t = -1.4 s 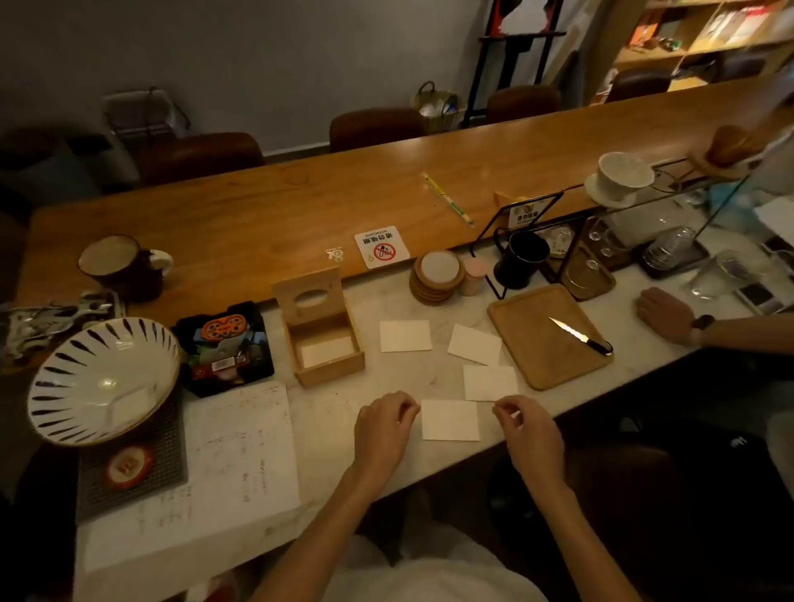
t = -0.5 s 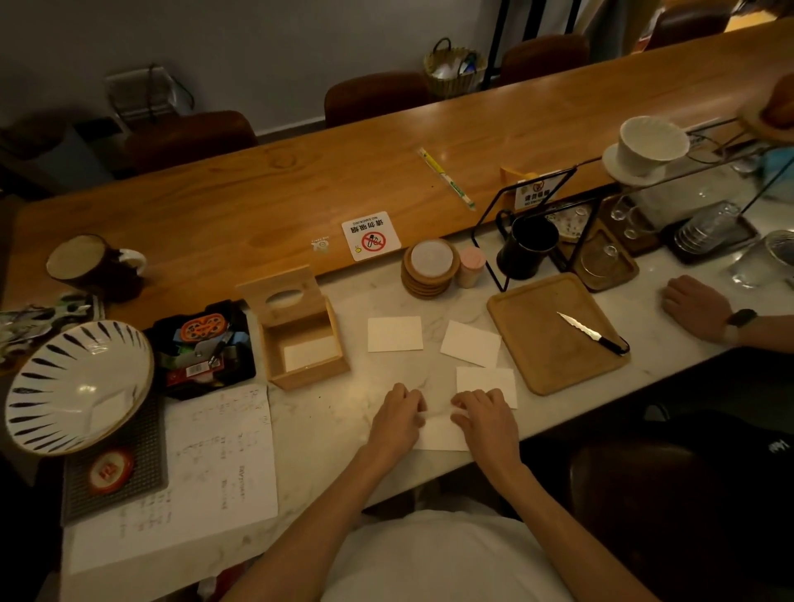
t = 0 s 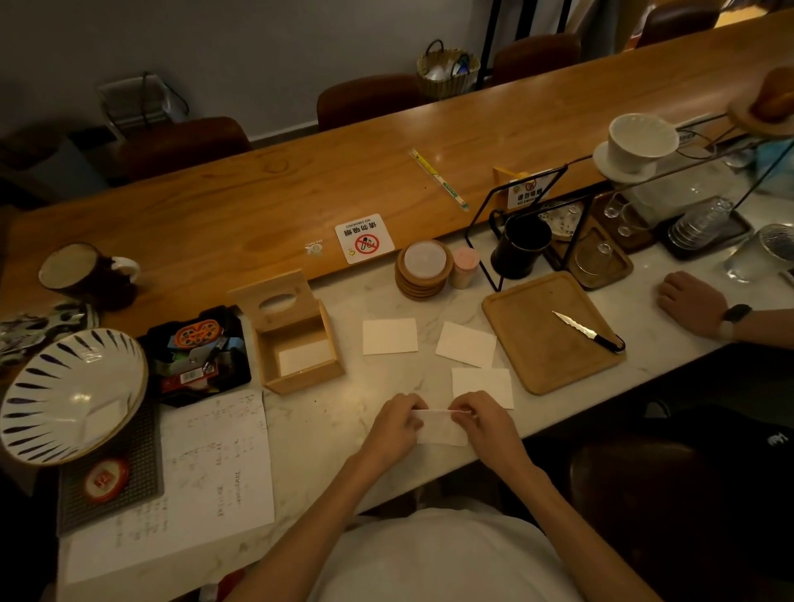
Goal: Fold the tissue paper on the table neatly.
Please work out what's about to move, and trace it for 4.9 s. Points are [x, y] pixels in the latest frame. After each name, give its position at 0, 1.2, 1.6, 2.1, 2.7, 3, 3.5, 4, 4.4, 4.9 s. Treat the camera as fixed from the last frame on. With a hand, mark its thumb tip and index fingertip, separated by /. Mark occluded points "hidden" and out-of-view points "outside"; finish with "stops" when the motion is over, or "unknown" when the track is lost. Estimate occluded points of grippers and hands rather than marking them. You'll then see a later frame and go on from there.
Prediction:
white folded tissue: [440, 423] [475, 353] [468, 352] [471, 355] [468, 359] [408, 327] [396, 340] [429, 357] [436, 364] [436, 370]
left hand: [415, 414]/[423, 409] [451, 342]/[456, 331] [451, 339]/[454, 328] [456, 339]/[462, 329] [451, 346]/[457, 331] [384, 318]/[391, 306] [373, 334]/[376, 319] [412, 360]/[416, 352] [422, 379]/[421, 355] [419, 379]/[426, 368]
right hand: [455, 411]/[451, 412] [489, 351]/[492, 341] [488, 342]/[486, 338] [490, 349]/[489, 344] [479, 351]/[481, 338] [418, 320]/[416, 311] [404, 335]/[404, 319] [444, 354]/[444, 351] [441, 374]/[451, 337] [459, 372]/[453, 362]

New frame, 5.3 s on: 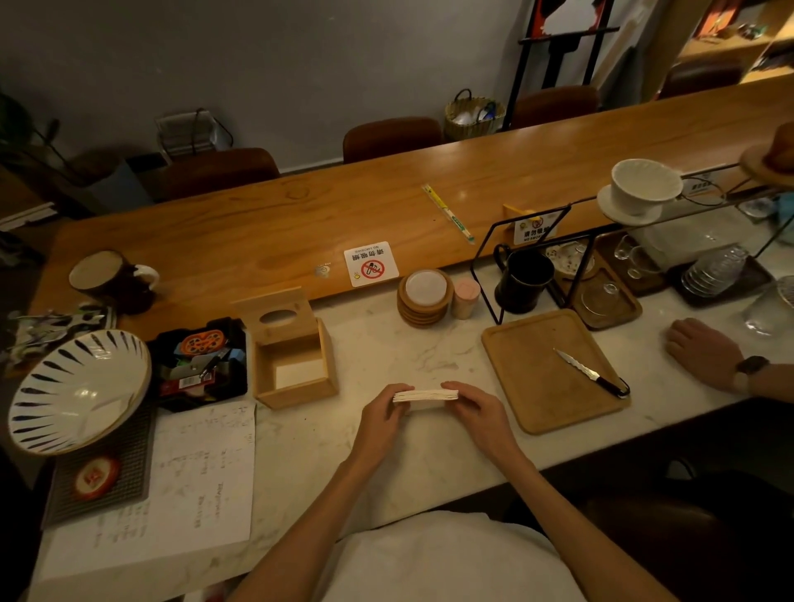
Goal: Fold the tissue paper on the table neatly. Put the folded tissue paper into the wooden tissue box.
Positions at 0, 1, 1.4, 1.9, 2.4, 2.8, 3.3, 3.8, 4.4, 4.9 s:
white folded tissue: [426, 396] [410, 407] [341, 394] [278, 342] [286, 376] [287, 376] [286, 376] [285, 377] [304, 379] [304, 379]
left hand: [405, 402]/[413, 388] [390, 401]/[391, 394] [307, 380]/[312, 372] [254, 384]/[255, 367] [255, 385]/[254, 367] [258, 385]/[261, 367] [257, 386]/[261, 368] [259, 386]/[262, 369] [253, 369]/[252, 355] [255, 361]/[265, 354]
right hand: [450, 400]/[444, 382] [427, 399]/[424, 374] [354, 386]/[352, 384] [287, 335]/[281, 326] [297, 369]/[289, 361] [300, 368]/[294, 354] [300, 367]/[294, 354] [296, 373]/[290, 360] [319, 334]/[321, 319] [326, 340]/[312, 343]

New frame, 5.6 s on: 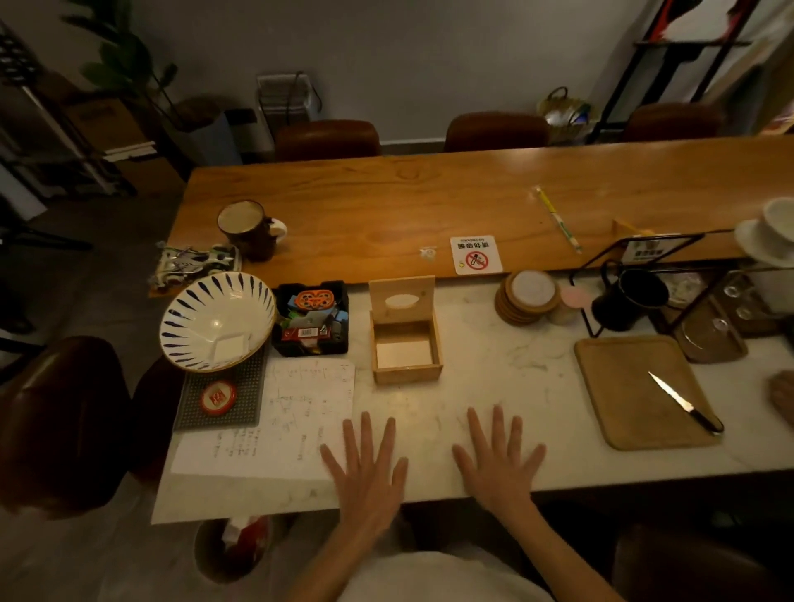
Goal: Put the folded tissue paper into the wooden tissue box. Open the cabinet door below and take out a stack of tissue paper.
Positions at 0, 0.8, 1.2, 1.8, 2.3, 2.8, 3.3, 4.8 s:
white cabinet door: hidden [342, 492] [342, 492] [342, 492] [348, 502] [340, 581] outside [245, 598]
thick stack of white tissues: hidden hidden hidden hidden hidden hidden outside [295, 453]
left hand: [404, 459]/[385, 423] [408, 474]/[393, 437] [401, 468]/[391, 439] [393, 480]/[379, 472] [403, 503]/[411, 490] outside/[325, 592] outside [225, 526]/[213, 525]
right hand: [459, 444]/[479, 409] [478, 456]/[479, 423] [481, 459]/[473, 439] [488, 476]/[478, 485] [461, 543]/[444, 524] outside outside [295, 454]/[303, 441]

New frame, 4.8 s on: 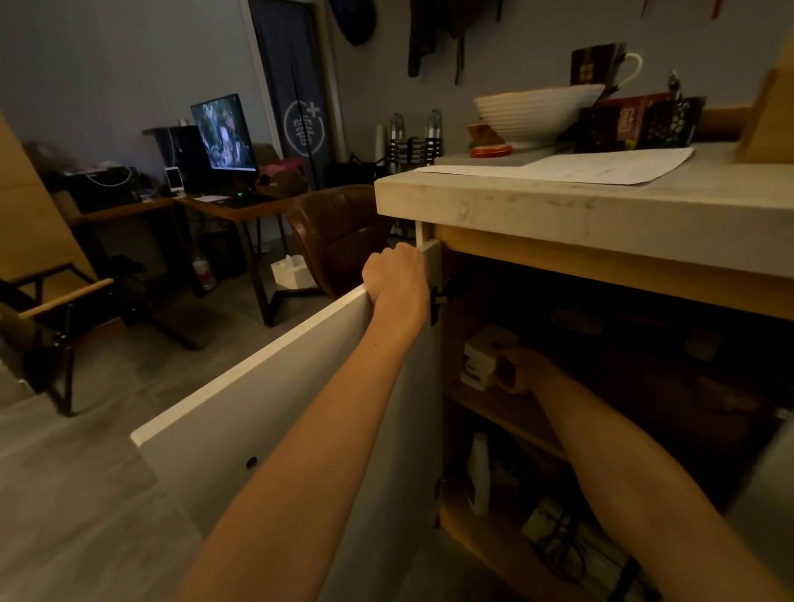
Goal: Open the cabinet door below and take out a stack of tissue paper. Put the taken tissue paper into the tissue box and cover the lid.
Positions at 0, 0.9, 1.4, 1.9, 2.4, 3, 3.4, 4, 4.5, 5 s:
white cabinet door: [329, 465] [337, 448] [336, 483] [416, 488] [545, 444] [534, 376] [557, 364] [557, 364] hidden hidden
thick stack of white tissues: [488, 354] [452, 350] [323, 450] [636, 469] outside outside hidden outside outside outside
left hand: [406, 280]/[398, 268] [346, 310]/[325, 309] [169, 364]/[202, 392] [379, 509]/[406, 536] [729, 414]/[714, 435] [756, 417]/[720, 408] unknown
right hand: [488, 353]/[499, 363] [462, 359]/[463, 355] [345, 450]/[365, 432] [688, 550]/[620, 441] outside outside unknown

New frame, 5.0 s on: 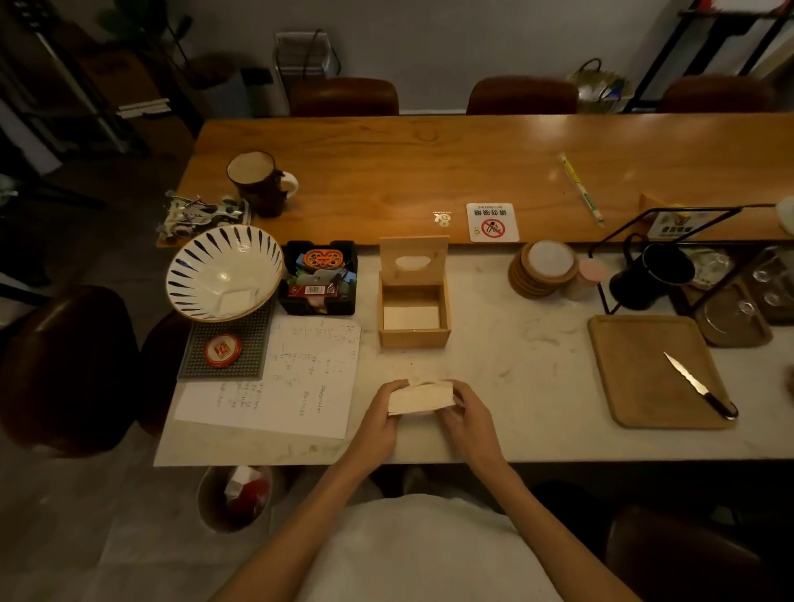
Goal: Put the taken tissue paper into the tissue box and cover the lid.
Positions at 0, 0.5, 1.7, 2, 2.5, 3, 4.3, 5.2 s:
thick stack of white tissues: [421, 397] [424, 406] [410, 299] [410, 317] [409, 316] [402, 317] [415, 316] [412, 318]
left hand: [401, 409]/[405, 381] [404, 407]/[404, 386] [385, 313]/[381, 295] [377, 316]/[377, 299] [378, 315]/[381, 300] [377, 315]/[380, 302] [392, 307]/[402, 289] [393, 313]/[396, 306]
right hand: [437, 402]/[441, 380] [450, 402]/[448, 387] [415, 289]/[399, 273] [415, 308]/[412, 304] [406, 307]/[412, 315] [409, 316]/[410, 316] [436, 309]/[430, 294] [433, 309]/[432, 310]

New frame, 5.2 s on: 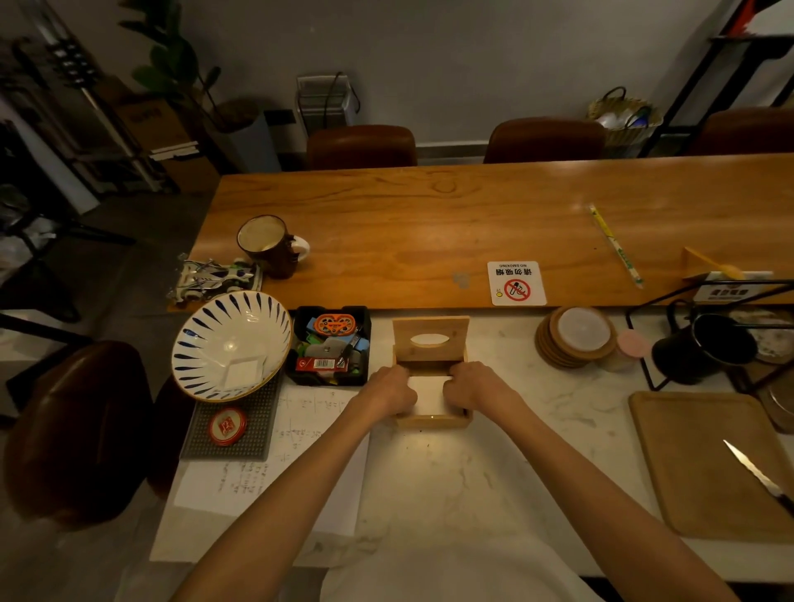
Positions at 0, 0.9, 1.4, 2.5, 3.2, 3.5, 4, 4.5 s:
thick stack of white tissues: [428, 395] [442, 390] [442, 390] hidden [438, 382] [442, 382] [443, 377] [441, 375]
left hand: [407, 391]/[411, 378] [401, 326]/[412, 370] [413, 384]/[418, 361] [420, 396]/[420, 364] [426, 386]/[431, 366] [431, 378]/[432, 376] [431, 377]/[432, 374] [425, 373]/[427, 374]
right hand: [451, 385]/[450, 382] [496, 321]/[473, 369] [476, 391]/[469, 372] [436, 375]/[438, 384] [461, 378]/[457, 379] [464, 381]/[462, 380] [461, 368]/[456, 374] [453, 366]/[450, 367]

